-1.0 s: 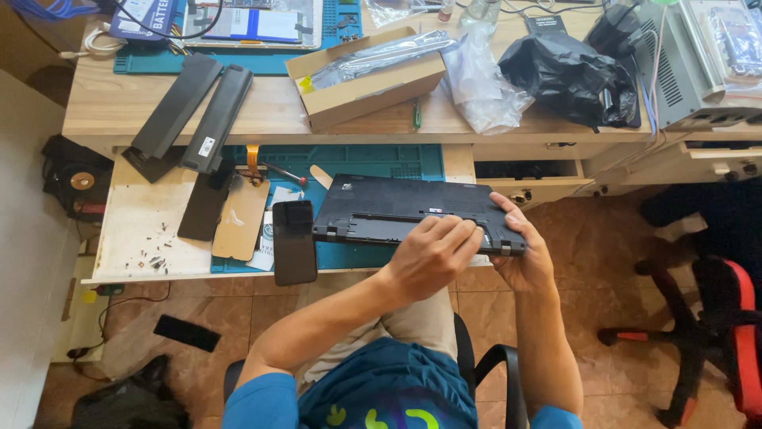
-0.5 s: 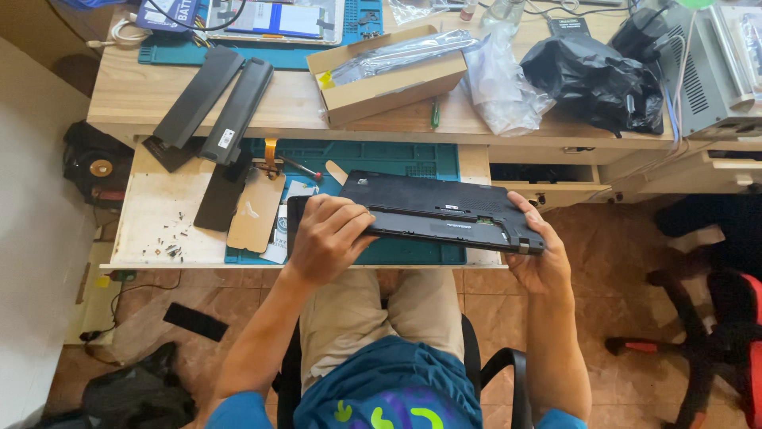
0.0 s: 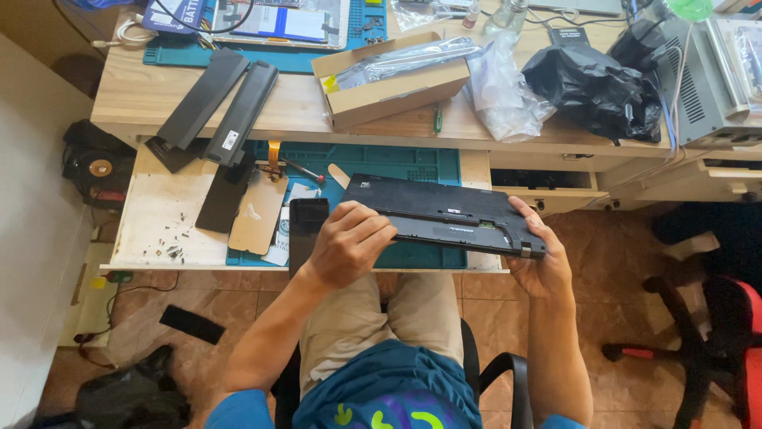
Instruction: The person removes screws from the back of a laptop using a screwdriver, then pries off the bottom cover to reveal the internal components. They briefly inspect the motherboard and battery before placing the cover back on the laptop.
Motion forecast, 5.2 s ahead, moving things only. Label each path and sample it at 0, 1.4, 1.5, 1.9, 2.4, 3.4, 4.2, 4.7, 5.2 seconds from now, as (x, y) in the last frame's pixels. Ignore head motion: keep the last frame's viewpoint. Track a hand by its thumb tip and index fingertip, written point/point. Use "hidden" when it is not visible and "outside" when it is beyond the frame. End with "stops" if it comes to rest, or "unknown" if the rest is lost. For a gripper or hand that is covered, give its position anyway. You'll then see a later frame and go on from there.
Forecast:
left hand: (398, 233)/(394, 233) (379, 240)/(377, 233) (377, 235)/(376, 233) (384, 235)/(387, 231) (393, 233)/(389, 232) (374, 238)/(376, 234) (385, 240)/(389, 239) (386, 247)/(384, 245) (387, 247)/(378, 249)
right hand: (533, 222)/(514, 196) (530, 222)/(514, 194) (531, 223)/(514, 194) (531, 221)/(514, 194) (530, 220)/(513, 193) (528, 230)/(513, 199) (552, 237)/(553, 213) (431, 262)/(437, 250) (404, 257)/(402, 248)

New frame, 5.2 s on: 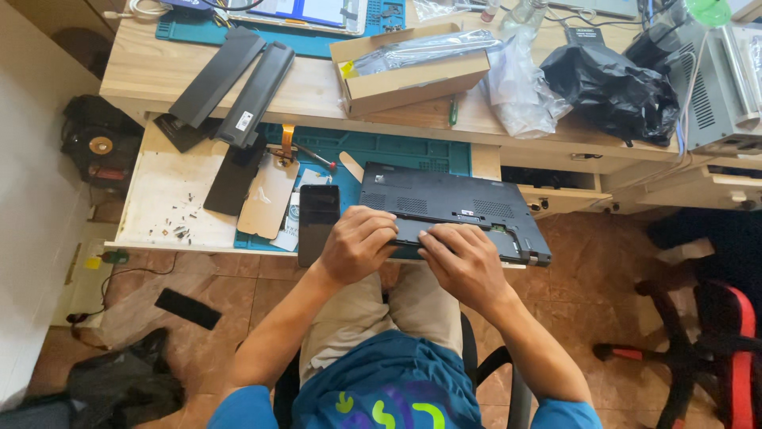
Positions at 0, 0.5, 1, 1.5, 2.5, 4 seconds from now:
left hand: (404, 235)/(396, 238) (412, 228)/(404, 221) (413, 227)/(412, 225) (417, 228)/(406, 222) (415, 227)/(409, 217) (411, 243)/(408, 235)
right hand: (420, 246)/(420, 237) (430, 232)/(422, 224) (421, 232)/(425, 233) (442, 230)/(437, 225) (512, 232)/(510, 228) (513, 250)/(515, 234)

